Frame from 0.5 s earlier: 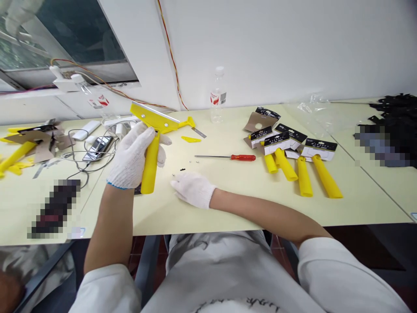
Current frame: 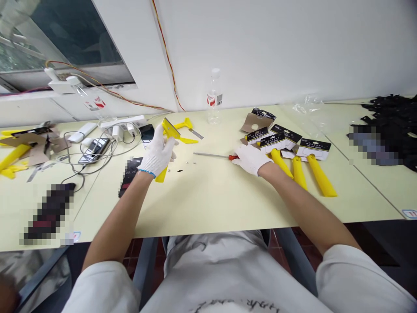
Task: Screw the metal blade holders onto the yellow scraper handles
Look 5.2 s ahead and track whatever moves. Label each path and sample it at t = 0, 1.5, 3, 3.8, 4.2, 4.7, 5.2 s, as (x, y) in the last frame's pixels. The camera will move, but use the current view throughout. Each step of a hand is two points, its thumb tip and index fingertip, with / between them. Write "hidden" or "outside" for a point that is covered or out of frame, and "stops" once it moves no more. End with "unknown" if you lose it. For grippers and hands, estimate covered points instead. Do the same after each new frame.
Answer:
yellow scraper with metal blade: hidden (188, 134) (187, 140) stops
right hand: (235, 159)/(239, 158) (224, 163)/(228, 168) (221, 161)/(227, 176) (220, 169)/(229, 175) (221, 166)/(230, 176) stops

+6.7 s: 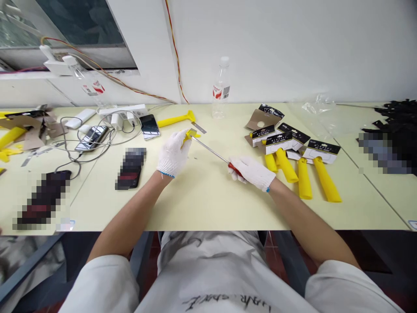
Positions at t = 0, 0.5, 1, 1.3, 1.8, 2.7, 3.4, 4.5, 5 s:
right hand: (227, 158)/(230, 173) (223, 163)/(231, 173) (221, 162)/(230, 173) (222, 161)/(229, 172) (220, 161)/(231, 173) (218, 166)/(231, 172) (218, 167)/(230, 177) (223, 161)/(228, 175) (222, 165)/(231, 174)

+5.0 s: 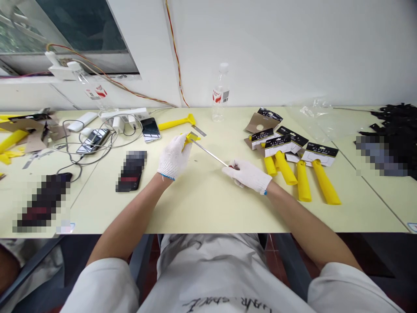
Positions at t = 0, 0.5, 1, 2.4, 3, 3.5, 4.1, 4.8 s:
left hand: (189, 142)/(190, 139) (196, 144)/(194, 138) (197, 145)/(193, 138) (190, 141)/(190, 138) stops

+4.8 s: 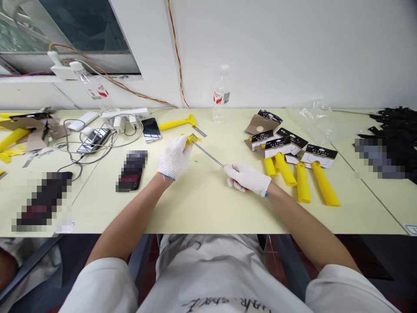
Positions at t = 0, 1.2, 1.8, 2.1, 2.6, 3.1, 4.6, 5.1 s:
red-handled screwdriver: (222, 165) (221, 167) (221, 164) (221, 164) (220, 164) (228, 159) stops
right hand: (219, 169)/(230, 179) (219, 167)/(229, 180) (217, 167)/(232, 178) (217, 167)/(231, 179) (218, 168)/(232, 179) (232, 164)/(236, 167) (201, 157)/(200, 159) (228, 163)/(238, 160)

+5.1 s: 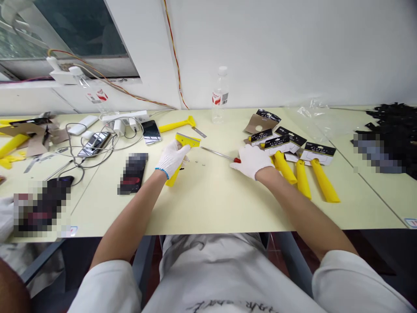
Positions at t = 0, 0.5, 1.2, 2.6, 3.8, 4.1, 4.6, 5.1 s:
red-handled screwdriver: (229, 157) (224, 158) (219, 159) (222, 160) stops
right hand: (228, 162)/(238, 159) (226, 162)/(233, 169) (221, 165)/(227, 173) (222, 161)/(231, 174) (223, 161)/(230, 175) (222, 166)/(229, 173) (223, 168)/(224, 165) (224, 167)/(226, 167)

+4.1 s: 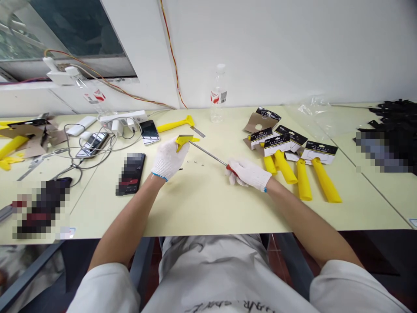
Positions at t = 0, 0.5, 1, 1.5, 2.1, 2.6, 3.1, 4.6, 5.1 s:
right hand: (221, 167)/(228, 173) (222, 168)/(224, 165) (223, 167)/(226, 167) (223, 163)/(229, 173) (224, 162)/(229, 173) (221, 168)/(229, 174) (222, 164)/(228, 176) (225, 156)/(235, 180) (220, 164)/(228, 177)

